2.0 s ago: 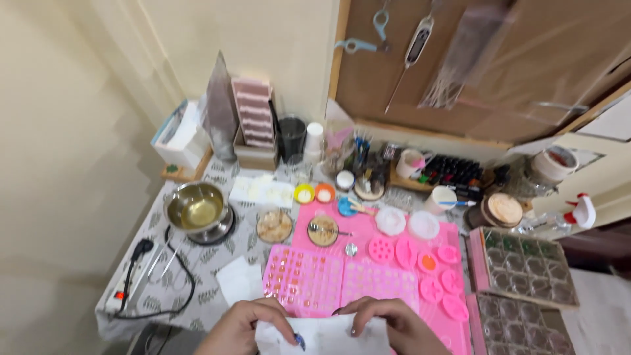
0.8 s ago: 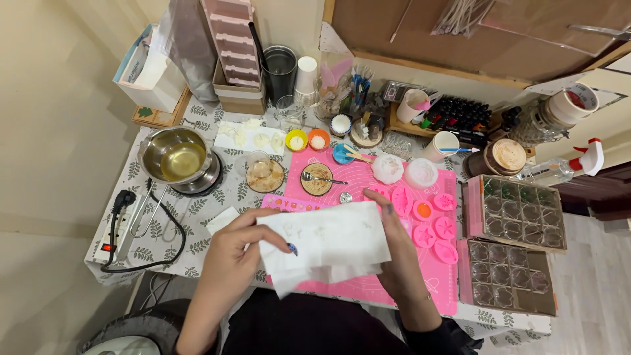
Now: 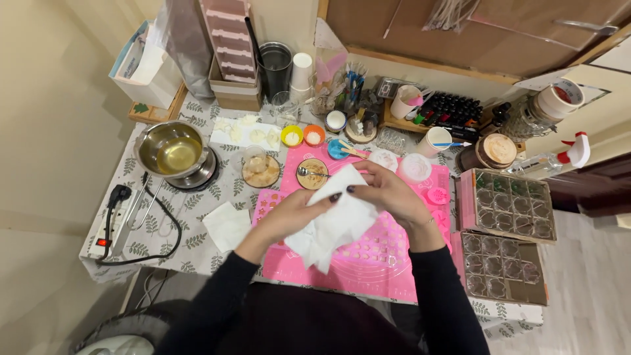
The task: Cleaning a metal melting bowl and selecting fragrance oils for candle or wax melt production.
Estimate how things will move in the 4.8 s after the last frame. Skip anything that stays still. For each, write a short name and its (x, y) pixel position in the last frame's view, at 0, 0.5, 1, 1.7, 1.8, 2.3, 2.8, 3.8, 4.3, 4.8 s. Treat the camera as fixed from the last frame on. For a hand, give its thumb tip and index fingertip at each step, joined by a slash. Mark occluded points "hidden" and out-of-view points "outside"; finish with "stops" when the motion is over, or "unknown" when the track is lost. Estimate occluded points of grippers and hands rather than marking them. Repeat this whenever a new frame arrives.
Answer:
white paper tissue: (333, 217) (322, 203) (317, 219) (320, 212) (314, 227) (314, 236) (346, 246) (414, 268) (427, 267) (423, 266)
left hand: (330, 202)/(338, 204) (311, 201)/(315, 195) (272, 197)/(290, 188) (295, 213)/(295, 189) (300, 220)/(290, 178) (305, 234)/(321, 220) (336, 233)/(348, 222) (384, 249)/(383, 238) (357, 248)/(354, 237) (317, 244)/(309, 232)
right hand: (353, 190)/(347, 173) (333, 205)/(327, 197) (334, 210)/(335, 214) (330, 208)/(321, 204) (323, 220)/(316, 219) (326, 220)/(335, 200) (357, 236)/(353, 219) (423, 266)/(431, 264) (431, 275)/(440, 252) (429, 275)/(438, 254)

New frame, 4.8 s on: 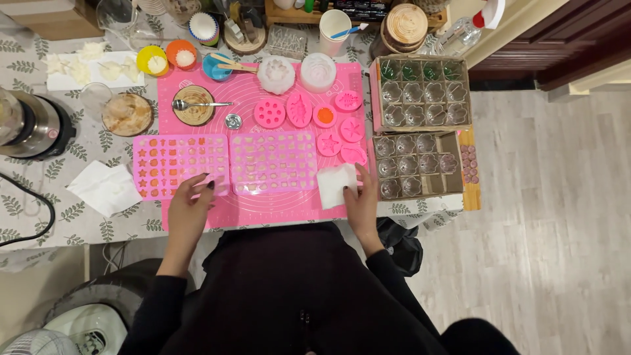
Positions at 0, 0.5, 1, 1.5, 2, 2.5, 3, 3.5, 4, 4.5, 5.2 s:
pink oval silicone mold: (354, 155) (354, 155) (352, 153) (358, 167) (346, 184) stops
metal melting bowl with handle: (6, 118) (6, 118) (6, 118) (6, 118) (6, 118) (6, 118) (9, 116) (6, 115) (2, 103) (36, 91) (54, 87)
small clear plastic cup: (99, 101) (99, 101) (99, 101) (99, 101) (99, 101) (99, 101) (106, 105) (123, 109) stops
left hand: (210, 188)/(204, 177) (284, 197)/(288, 184) (335, 210)/(341, 189) (329, 175)/(332, 168) (257, 175)/(248, 158) outside (10, 185)/(30, 183) (18, 174)/(30, 180) (19, 164)/(22, 177) (52, 150)/(55, 170) (65, 149)/(71, 165)
right hand: (349, 192)/(357, 168) (353, 207)/(350, 195) (348, 170)/(355, 152) (349, 174)/(368, 157) (341, 177)/(360, 164) (230, 159)/(230, 160) (119, 126)/(121, 89) (124, 119)/(136, 89) (163, 111)/(169, 107) (178, 152)/(186, 159) (188, 159)/(196, 168)

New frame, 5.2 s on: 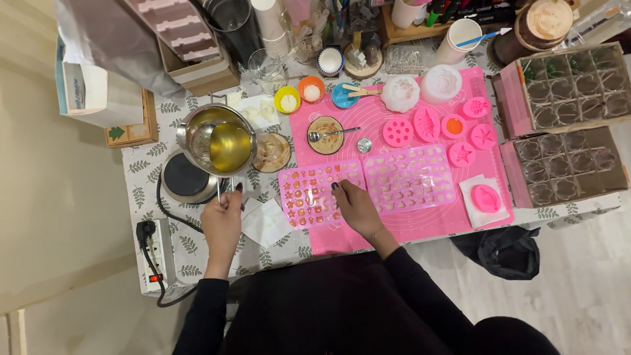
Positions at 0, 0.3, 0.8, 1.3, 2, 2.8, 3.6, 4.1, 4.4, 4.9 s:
white paper tissue: (266, 223) (266, 223) (266, 223) (266, 223) (266, 223) (266, 223) (266, 223) (250, 220) (263, 224) (264, 160)
metal melting bowl with handle: (218, 140) (222, 136) (221, 135) (219, 134) (221, 131) (222, 134) (209, 136) (211, 134) (209, 138) (204, 151)
left hand: (237, 194)/(240, 207) (237, 190)/(239, 205) (237, 190)/(238, 202) (235, 189)/(235, 205) (235, 186)/(234, 200) (236, 189)/(236, 204) (227, 190)/(228, 203) (226, 189)/(223, 206) (221, 192)/(218, 209) (213, 208)/(210, 224)
right hand: (335, 189)/(338, 196) (338, 187)/(339, 194) (343, 190)/(345, 198) (342, 191)/(342, 195) (342, 190)/(343, 194) (338, 191)/(340, 197) (275, 210)/(267, 194) (257, 217)/(252, 198) (264, 213)/(268, 202) (280, 136)/(265, 136)

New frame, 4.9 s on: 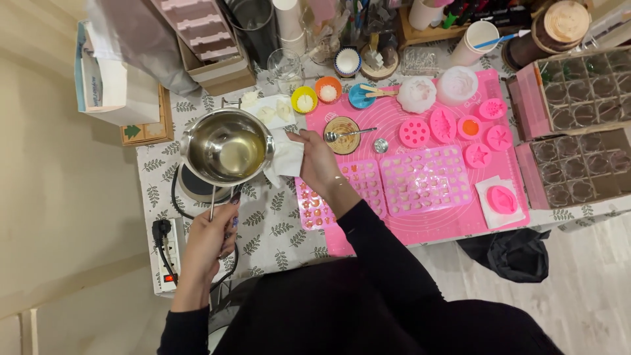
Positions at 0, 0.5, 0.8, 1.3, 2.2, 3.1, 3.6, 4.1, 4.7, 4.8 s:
white paper tissue: (285, 158) (273, 165) (274, 169) (270, 188) (300, 198) (311, 222) (403, 201) (462, 199) (469, 199) (467, 199)
metal melting bowl with handle: (228, 147) (227, 153) (232, 158) (213, 160) (196, 167) (191, 170) stops
left hand: (235, 205)/(232, 221) (240, 211)/(236, 228) (245, 216)/(244, 232) (239, 216)/(243, 226) (207, 218)/(214, 221) (291, 217)/(297, 216) (376, 202)/(373, 185) (421, 201)/(423, 199) (430, 201)/(427, 189) (435, 204)/(432, 189)
right hand: (300, 134)/(284, 135) (285, 152)/(275, 142) (280, 155)/(276, 153) (276, 175)/(271, 179) (311, 178)/(298, 173) (324, 210)/(318, 186) (413, 187)/(411, 175) (465, 180)/(453, 170) (468, 195)/(447, 181) (464, 195)/(449, 184)

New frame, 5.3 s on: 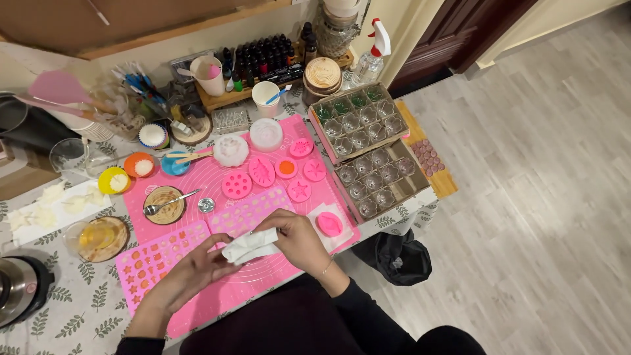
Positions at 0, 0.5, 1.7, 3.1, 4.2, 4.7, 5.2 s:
white paper tissue: (251, 246) (262, 233) (215, 263) (94, 321) stops
small orange bottle with black cap: (290, 51) (290, 51) hidden hidden (301, 59) (305, 48) (304, 43)
left hand: (203, 248)/(230, 239) (257, 234)/(260, 235) (183, 287)/(190, 262) (120, 300)/(77, 282) (199, 204)/(165, 191) (201, 202)/(187, 199) (212, 198)/(197, 186)
right hand: (268, 237)/(257, 232) (286, 216)/(277, 204) (208, 258)/(203, 257) (256, 183)/(253, 179) (307, 55)/(307, 51) (314, 45)/(305, 38) (314, 42)/(306, 36)

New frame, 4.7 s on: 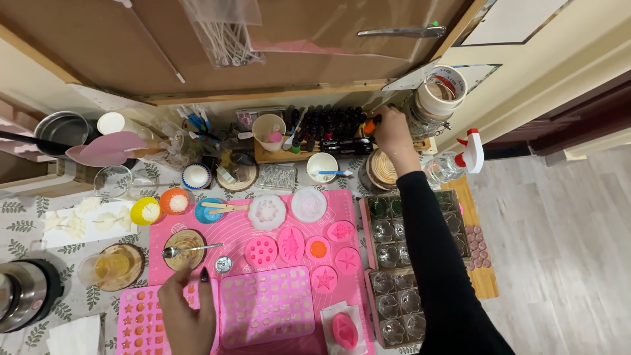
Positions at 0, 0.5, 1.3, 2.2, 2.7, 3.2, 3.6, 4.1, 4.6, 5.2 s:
left hand: (206, 280)/(193, 272) (218, 280)/(207, 264) (222, 271)/(210, 256) (221, 269)/(204, 255) (220, 268)/(204, 253) (220, 269)/(205, 253) (221, 268)/(207, 251) (225, 267)/(210, 249) (230, 263)/(215, 246) (219, 260)/(233, 248)
right hand: (383, 123)/(375, 114) (383, 128)/(376, 118) (380, 127)/(379, 117) (363, 122)/(362, 113) (323, 127)/(315, 121) (305, 130)/(299, 122) (303, 131)/(295, 124) (301, 132)/(296, 123) (324, 117)/(323, 106) (296, 242)/(295, 234)

